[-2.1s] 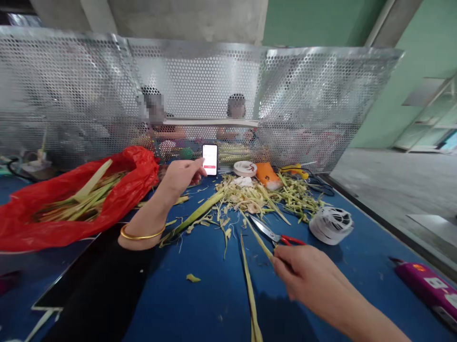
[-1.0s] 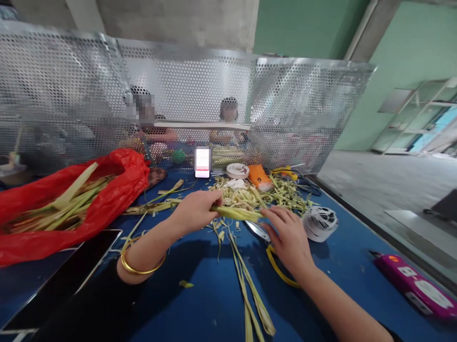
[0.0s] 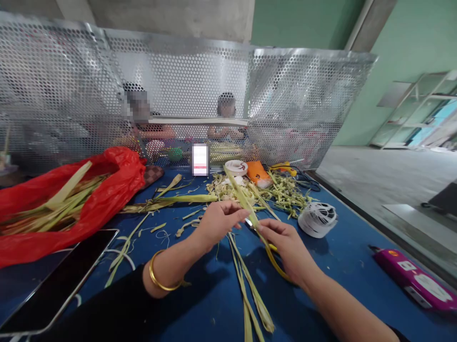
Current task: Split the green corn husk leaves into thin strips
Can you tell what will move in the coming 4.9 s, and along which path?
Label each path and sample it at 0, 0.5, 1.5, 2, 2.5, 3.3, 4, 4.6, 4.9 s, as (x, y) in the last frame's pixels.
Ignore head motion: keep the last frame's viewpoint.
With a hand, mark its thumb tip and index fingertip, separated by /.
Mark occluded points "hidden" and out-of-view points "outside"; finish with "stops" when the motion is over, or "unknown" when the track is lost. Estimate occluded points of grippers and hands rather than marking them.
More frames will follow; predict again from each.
green pointed husk leaf: (244, 201) (243, 213) (247, 215) (246, 214) (245, 221) (245, 218) (253, 223) (230, 200) (240, 206)
left hand: (249, 210)/(245, 216) (249, 222)/(248, 227) (257, 232)/(253, 225) (249, 220)/(249, 220) (254, 230)/(252, 232) (258, 230)/(255, 233) (250, 218)/(248, 224) (231, 199)/(232, 200) (246, 208)/(246, 210)
right hand: (257, 225)/(257, 232) (252, 231)/(255, 239) (253, 229)/(256, 235) (254, 230)/(256, 237) (256, 234)/(255, 242) (261, 230)/(261, 236) (275, 217)/(281, 219) (275, 208)/(277, 212) (258, 221)/(256, 220)

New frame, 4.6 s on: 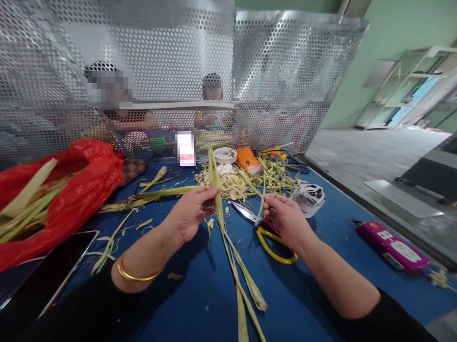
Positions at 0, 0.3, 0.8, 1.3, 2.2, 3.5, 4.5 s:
green pointed husk leaf: (216, 190) (227, 195) (229, 197) (236, 206) (245, 217) (239, 217) (228, 221)
left hand: (218, 188)/(219, 190) (234, 197)/(234, 199) (230, 194)/(237, 193) (242, 212)/(242, 209) (247, 218)/(243, 220) (244, 218)/(240, 224) (220, 199)/(215, 202)
right hand: (263, 195)/(266, 198) (246, 209)/(245, 207) (242, 221)/(242, 228) (246, 212)/(246, 209) (247, 214)/(248, 216) (243, 217)/(246, 224) (269, 251)/(270, 248)

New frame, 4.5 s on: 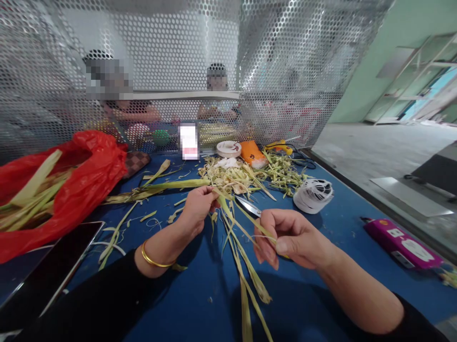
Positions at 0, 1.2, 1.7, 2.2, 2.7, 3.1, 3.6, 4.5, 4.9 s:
green pointed husk leaf: (232, 215) (231, 204) (244, 188) (240, 204) (235, 201) (248, 184) (227, 189) (222, 215) (230, 223)
pale husk leaf with a frayed end: (253, 273) (253, 273) (253, 273) (253, 273) (253, 273) (253, 273) (253, 273) (253, 273) (242, 259)
left hand: (224, 193)/(219, 195) (230, 191)/(227, 197) (180, 161)/(177, 168) (238, 190)/(241, 192) (193, 159)/(205, 171) (234, 183)/(232, 200) (249, 200)/(249, 202) (230, 230)/(225, 242) (245, 245)/(240, 254)
right hand: (276, 247)/(276, 243) (237, 225)/(246, 235) (248, 216)/(256, 227) (248, 219)/(254, 229) (256, 216)/(265, 228) (259, 203)/(262, 214) (247, 212)/(247, 222) (250, 242)/(253, 246) (239, 234)/(245, 240)

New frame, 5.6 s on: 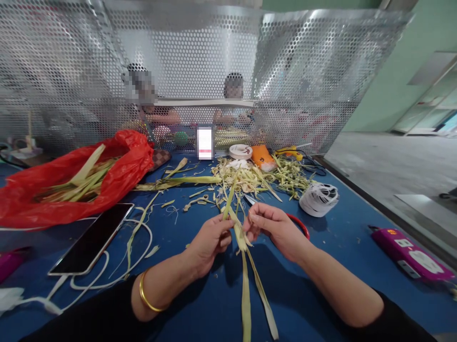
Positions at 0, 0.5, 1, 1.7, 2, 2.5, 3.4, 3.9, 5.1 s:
green pointed husk leaf: (229, 202) (233, 202) (242, 204) (251, 206) (245, 203) (236, 181) (218, 137) (215, 140) (220, 142)
pale husk leaf with a frayed end: (239, 230) (240, 224) (241, 225) (244, 233) (244, 220) (236, 193) (220, 138) (217, 152) (221, 152)
left hand: (241, 221)/(236, 225) (242, 219)/(236, 222) (249, 226)/(241, 228) (249, 235)/(240, 237) (243, 230)/(241, 236) unknown
right hand: (250, 215)/(251, 222) (238, 232)/(248, 239) (244, 228)/(254, 236) (273, 191)/(278, 199) (295, 178)/(295, 187) (316, 171)/(313, 175) (238, 165)/(240, 173) (222, 173)/(226, 181) (244, 165)/(242, 171)

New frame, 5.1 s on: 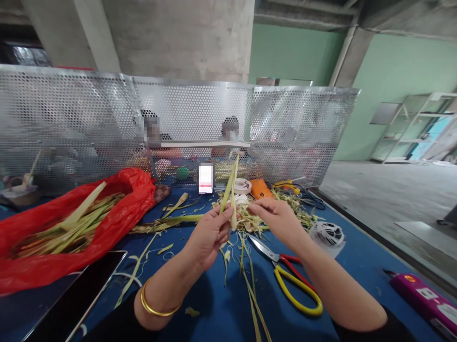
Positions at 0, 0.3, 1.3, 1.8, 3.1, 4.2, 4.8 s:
green pointed husk leaf: (228, 187) (224, 184) (222, 181) (227, 185) (245, 198) (239, 189) (253, 194)
pale husk leaf with a frayed end: (233, 201) (233, 202) (224, 198) (227, 203) (243, 214) (232, 211) (239, 218)
left hand: (237, 208)/(234, 213) (232, 203)/(231, 212) (233, 202)/(230, 210) (232, 204)/(225, 215) (236, 221)/(221, 231) (239, 214)/(232, 221) (239, 210)/(241, 234)
right hand: (252, 207)/(249, 212) (232, 220)/(235, 230) (231, 221)/(234, 231) (238, 214)/(242, 225) (278, 192)/(277, 195) (253, 206)/(252, 206) (245, 205)/(247, 213)

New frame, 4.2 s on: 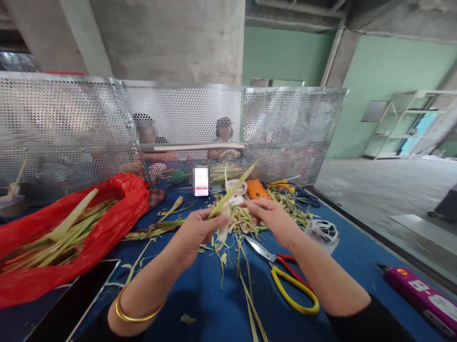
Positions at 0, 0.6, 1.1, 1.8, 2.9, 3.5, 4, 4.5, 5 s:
green pointed husk leaf: (232, 191) (247, 195) (238, 198) (238, 199) (230, 196) (237, 206) (244, 199) (243, 206) (224, 200)
pale husk leaf with a frayed end: (226, 214) (233, 220) (257, 198) (263, 191) (260, 196) (244, 206) (248, 199) (248, 206) (227, 201)
left hand: (233, 216)/(226, 224) (232, 213)/(235, 236) (233, 218)/(234, 233) (237, 220)/(234, 232) (225, 214)/(230, 218) (238, 224)/(241, 225) (242, 223)/(241, 229) (245, 233)/(246, 237) (230, 218)/(233, 219)
right hand: (248, 208)/(247, 207) (239, 207)/(241, 215) (242, 208)/(245, 213) (250, 199)/(250, 205) (249, 204)/(250, 208) (234, 219)/(243, 224) (235, 212)/(238, 219) (234, 215)/(243, 226) (245, 258)/(254, 255)

